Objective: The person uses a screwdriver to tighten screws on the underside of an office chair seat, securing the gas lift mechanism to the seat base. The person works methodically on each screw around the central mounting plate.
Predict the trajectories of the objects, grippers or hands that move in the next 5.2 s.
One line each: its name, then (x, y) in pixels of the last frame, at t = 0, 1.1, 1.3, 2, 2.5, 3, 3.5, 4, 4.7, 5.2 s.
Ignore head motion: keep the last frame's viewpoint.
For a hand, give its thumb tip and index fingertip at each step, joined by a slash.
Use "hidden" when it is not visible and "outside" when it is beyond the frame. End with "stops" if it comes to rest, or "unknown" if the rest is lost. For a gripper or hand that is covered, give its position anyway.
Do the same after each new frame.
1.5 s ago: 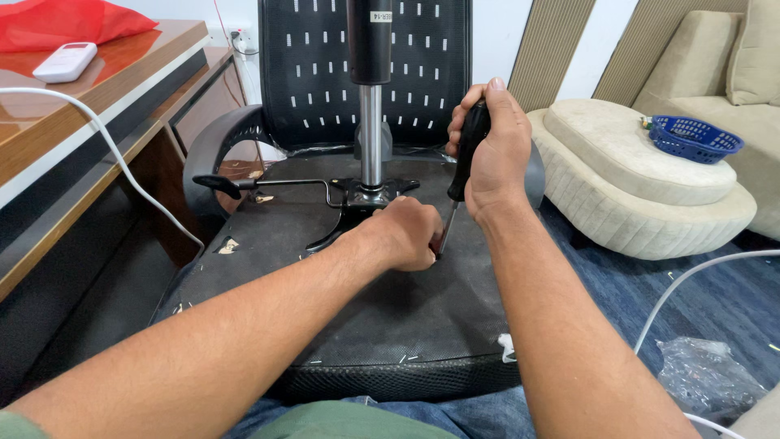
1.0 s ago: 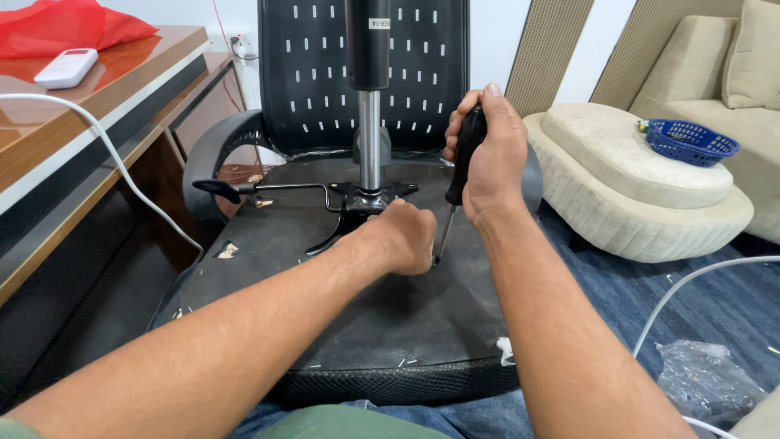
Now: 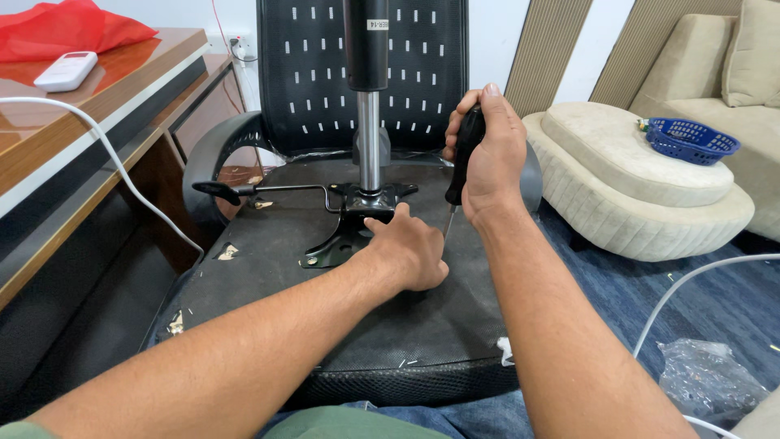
left hand: (438, 267)/(417, 262) (438, 276)/(430, 255) (439, 277)/(423, 255) (436, 268)/(422, 259) (435, 263)/(422, 264) (433, 255)/(417, 255) (431, 257)/(426, 261) (417, 263)/(425, 264) (429, 259)/(412, 249) (436, 268)/(424, 254)
right hand: (493, 85)/(463, 112) (495, 90)/(468, 116) (497, 91)/(469, 114) (500, 90)/(472, 114) (500, 90)/(472, 113) (502, 89)/(472, 112) (506, 90)/(476, 114) stops

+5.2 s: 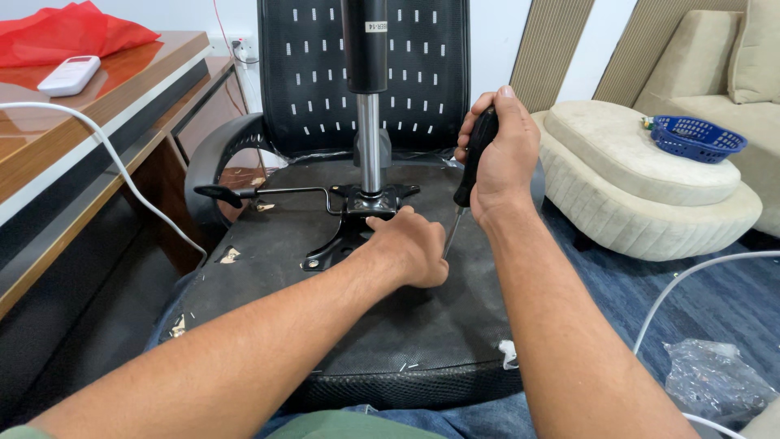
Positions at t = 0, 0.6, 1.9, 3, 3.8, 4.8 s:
black-handled screwdriver: (468, 177) (484, 177) (485, 191) (488, 188) (491, 197) (497, 207)
left hand: (439, 268)/(426, 254) (440, 270)/(424, 257) (430, 267)/(422, 250) (436, 259)/(422, 254) (429, 263)/(408, 259) (424, 262)/(417, 265)
right hand: (510, 88)/(479, 112) (540, 85)/(511, 107) (555, 109)/(528, 125) (554, 107)/(523, 125) (565, 128)/(532, 140) (575, 147)/(543, 154)

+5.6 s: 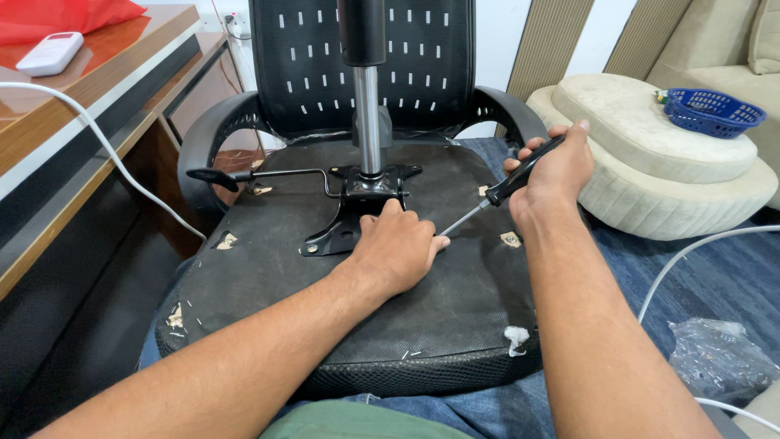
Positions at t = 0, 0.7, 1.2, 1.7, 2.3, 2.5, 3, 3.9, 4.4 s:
black-handled screwdriver: (505, 188) (506, 190) (506, 189) (506, 190) (494, 179) (494, 178) (493, 177) (472, 166) (453, 171)
left hand: (448, 244)/(421, 246) (433, 248)/(415, 248) (454, 244)/(419, 239) (438, 247)/(420, 253) (445, 243)/(424, 244) (445, 241)/(427, 247) (444, 242)/(426, 247) (427, 244)/(414, 252) (343, 199)/(346, 192)
right hand: (587, 125)/(554, 134) (588, 128)/(554, 137) (588, 126)/(556, 134) (590, 128)/(557, 136) (575, 96)/(540, 112) (574, 92)/(539, 109) (571, 89)/(535, 106) (526, 65)/(493, 95) (498, 65)/(466, 98)

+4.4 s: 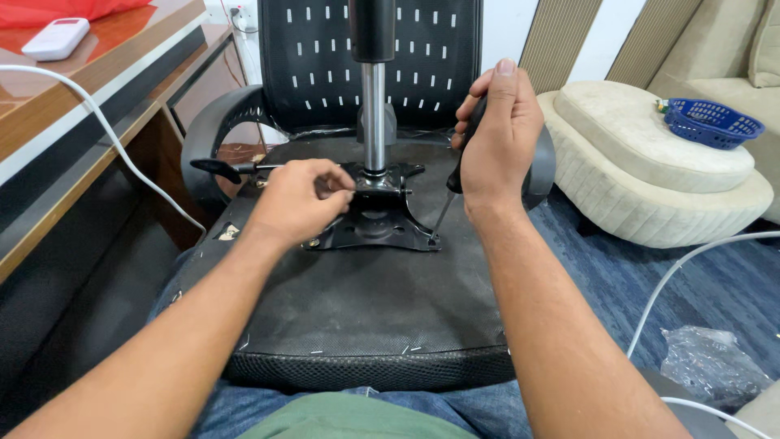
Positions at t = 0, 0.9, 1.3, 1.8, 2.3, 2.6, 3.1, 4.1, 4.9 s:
black-handled screwdriver: (458, 171) (470, 167) (450, 162) (434, 222) (412, 174) (399, 182) (417, 183) (416, 179) (408, 177)
small metal screw: hidden hidden hidden hidden (321, 213) (323, 207) (334, 213) (356, 224) (354, 228)
left hand: (346, 195)/(349, 188) (349, 230)/(345, 220) (345, 209)/(343, 201) (310, 222)/(314, 212) (302, 238)/(325, 206) (312, 226)/(332, 201) (319, 219)/(314, 212) (347, 228)/(344, 222) (340, 223)/(341, 211)
right hand: (509, 67)/(475, 98) (510, 118)/(475, 144) (475, 115)/(452, 138) (451, 92)/(434, 122) (450, 75)/(426, 102) (423, 92)/(417, 105) (446, 92)/(438, 111) (439, 89)/(429, 110) (431, 79)/(421, 103)

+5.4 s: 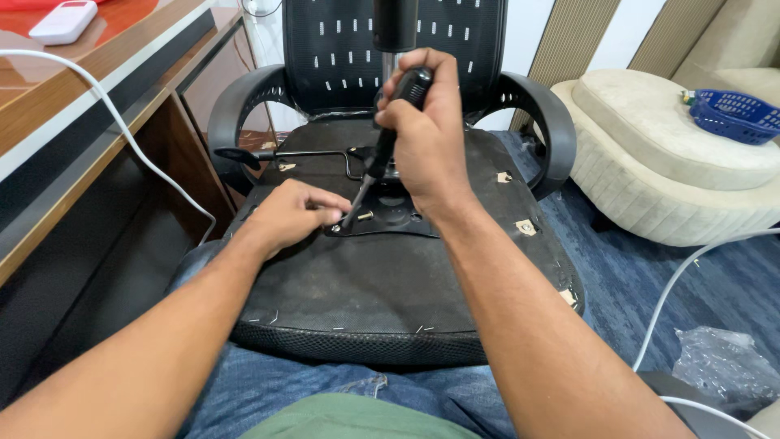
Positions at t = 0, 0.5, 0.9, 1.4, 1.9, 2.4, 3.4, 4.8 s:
black-handled screwdriver: (381, 151) (354, 153) (338, 145) (332, 144) (335, 145) (338, 146) (336, 143) (331, 151)
left hand: (336, 220)/(346, 208) (327, 230)/(341, 220) (326, 229)/(338, 220) stops
right hand: (384, 113)/(401, 63) (342, 124)/(357, 71) (321, 121)/(324, 53) (317, 91)/(316, 54) (316, 79)/(320, 58) (321, 75)/(327, 64) (335, 68)/(310, 61) (301, 79)/(306, 76)

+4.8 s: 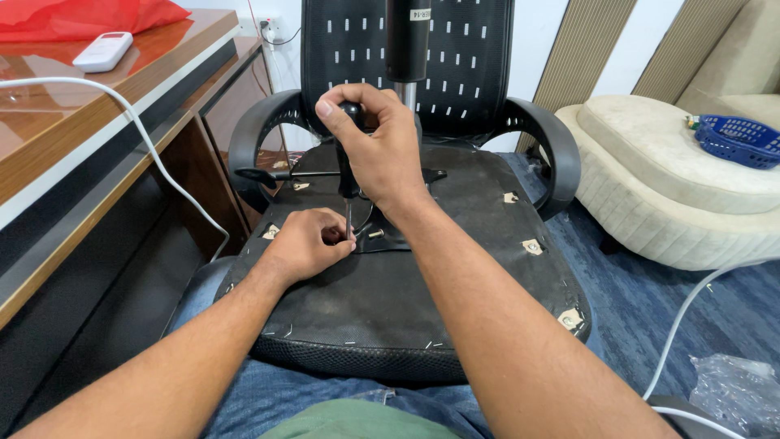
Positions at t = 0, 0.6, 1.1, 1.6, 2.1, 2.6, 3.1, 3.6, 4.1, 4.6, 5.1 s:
right hand: (321, 108)/(325, 104) (321, 109)/(323, 102) (329, 109)/(326, 105) (331, 102)/(326, 102) (345, 93)/(330, 93) (342, 98)/(324, 94) (331, 112)/(326, 98) (316, 111)/(321, 103) (336, 101)/(320, 97) (338, 102)/(319, 98) (328, 115)/(324, 105)

